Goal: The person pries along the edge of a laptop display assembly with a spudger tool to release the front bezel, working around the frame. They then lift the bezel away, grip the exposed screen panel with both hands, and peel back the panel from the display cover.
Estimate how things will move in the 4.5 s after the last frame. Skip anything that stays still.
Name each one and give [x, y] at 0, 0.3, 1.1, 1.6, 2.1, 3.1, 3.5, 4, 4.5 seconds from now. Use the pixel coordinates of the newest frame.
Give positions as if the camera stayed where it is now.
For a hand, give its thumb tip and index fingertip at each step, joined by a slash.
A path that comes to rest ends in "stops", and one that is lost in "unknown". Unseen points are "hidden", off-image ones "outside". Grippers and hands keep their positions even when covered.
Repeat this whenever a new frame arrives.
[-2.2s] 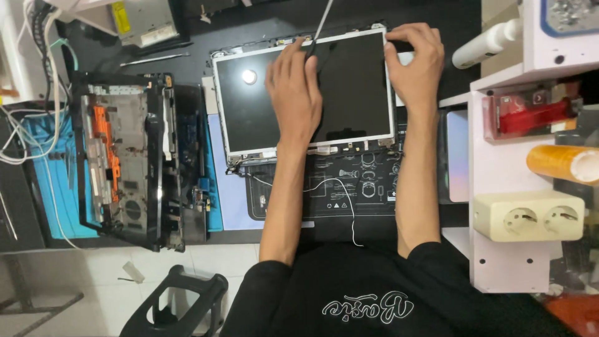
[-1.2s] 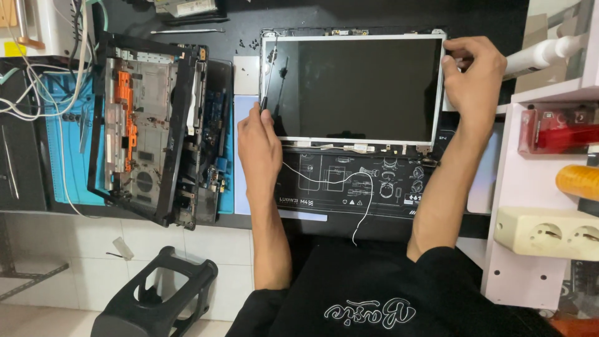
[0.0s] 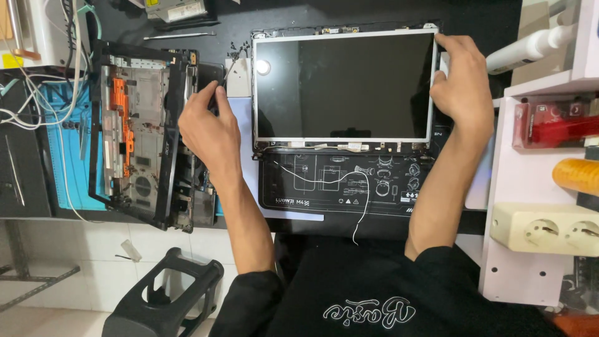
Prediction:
black screwdriver with blue cap: [220, 86] [217, 77] [222, 81] [282, 108] [286, 109] [321, 75] [349, 37] [396, 17] [377, 30]
left hand: [217, 88]/[212, 83] [216, 74]/[210, 70] [218, 78]/[212, 73] [266, 111]/[266, 104] [274, 112]/[276, 104] [309, 80]/[311, 68] [340, 38]/[341, 29] [389, 15]/[392, 4] [367, 31]/[373, 18]
right hand: [444, 75]/[440, 37] [443, 75]/[439, 37] [432, 67]/[441, 27] [364, 80]/[363, 52] [369, 77]/[366, 69] [380, 75]/[382, 69] [426, 49]/[433, 46] [446, 30]/[448, 26] [427, 42]/[434, 36]

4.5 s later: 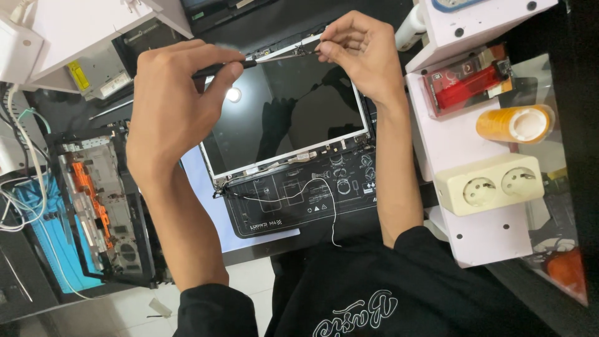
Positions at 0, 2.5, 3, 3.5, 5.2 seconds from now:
right hand: [322, 45]/[326, 37] [331, 81]/[345, 39] [331, 88]/[341, 38] stops

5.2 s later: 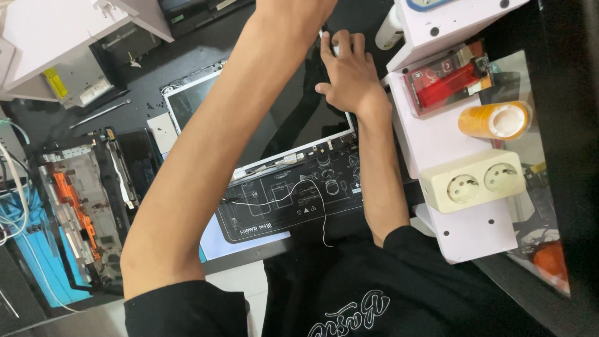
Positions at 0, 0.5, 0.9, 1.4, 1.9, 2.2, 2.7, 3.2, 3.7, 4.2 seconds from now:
black screwdriver with blue cap: hidden hidden hidden [173, 172] [171, 182] [171, 179] [238, 117] [332, 84] stops
laptop display assembly: [262, 108] [262, 108] [262, 108] [262, 108] [258, 117] [254, 119] [255, 117] stops
right hand: [321, 88]/[327, 36] [321, 89]/[326, 36] [319, 89]/[323, 36] [328, 104]/[331, 53] [331, 120]/[335, 92] [330, 126]/[330, 96] [340, 156]/[347, 131] [345, 151]/[355, 136] [344, 154]/[358, 147] [366, 150]/[364, 140]

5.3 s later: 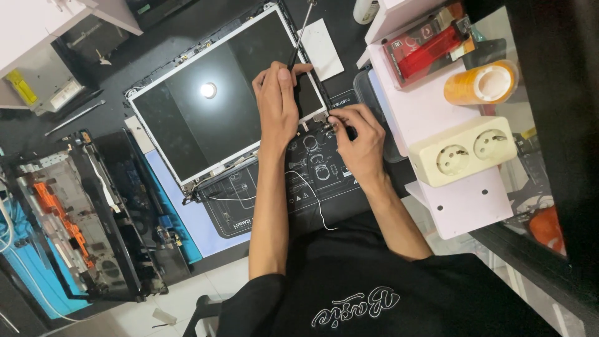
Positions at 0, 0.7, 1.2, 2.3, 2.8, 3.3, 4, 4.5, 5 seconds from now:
black screwdriver with blue cap: [294, 56] [294, 56] [295, 58] [288, 54] [285, 49] [288, 51] [288, 53] [262, 84] [273, 121]
left hand: [284, 67]/[297, 80] [283, 68]/[293, 85] [285, 69]/[293, 86] [276, 63]/[291, 79] [309, 86]/[288, 74] [316, 87]/[294, 70] [316, 89]/[294, 69] [258, 98]/[255, 85] [266, 131]/[265, 121]
right hand: [332, 119]/[332, 110] [334, 121]/[330, 110] [333, 118]/[336, 108] [332, 121]/[328, 107] [330, 121]/[325, 108] [328, 122]/[325, 109] [328, 123]/[326, 110] [334, 121]/[322, 109] [328, 137]/[318, 115]

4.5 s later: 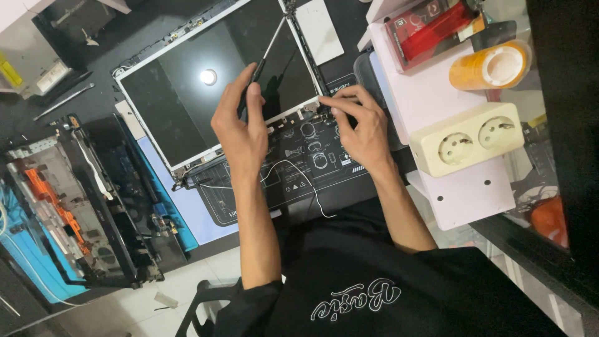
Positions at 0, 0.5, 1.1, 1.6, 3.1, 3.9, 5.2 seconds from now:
black screwdriver with blue cap: [259, 68] [271, 108] [277, 70] [310, 34] hidden [280, 41] [312, 153]
left hand: [255, 84]/[252, 69] [263, 118]/[262, 107] [281, 68]/[280, 67] [322, 40]/[305, 37] [286, 10]/[281, 15] [272, 11]/[271, 22] [326, 160]/[314, 147]
right hand: [335, 109]/[323, 95] [329, 125]/[319, 102] [322, 132]/[309, 103] [323, 130]/[311, 105] [323, 129]/[310, 105] [324, 130]/[312, 105] [325, 132]/[320, 116]

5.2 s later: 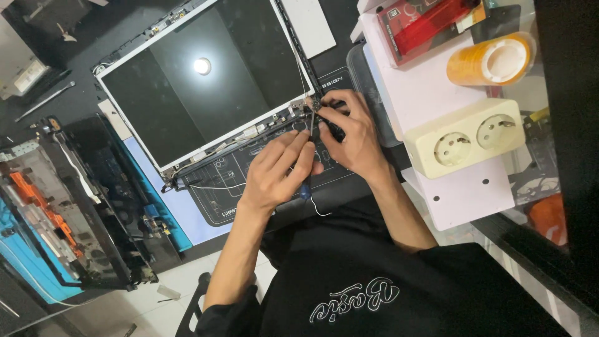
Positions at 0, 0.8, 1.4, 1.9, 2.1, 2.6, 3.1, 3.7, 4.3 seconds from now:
black screwdriver with blue cap: [309, 150] [290, 143] [282, 147] [263, 130] [240, 118] [231, 109] stops
left hand: [324, 156]/[311, 144] [293, 144]/[286, 136] [286, 146]/[278, 137] [259, 139]/[254, 127] [223, 132]/[226, 118] [213, 120]/[220, 110] stops
right hand: [323, 125]/[317, 109] [330, 119]/[322, 96] [328, 121]/[319, 97] [323, 119]/[321, 89] [310, 124]/[317, 87] [305, 111]/[316, 87] [303, 108]/[312, 87] [303, 106]/[311, 82] [308, 108]/[311, 85]

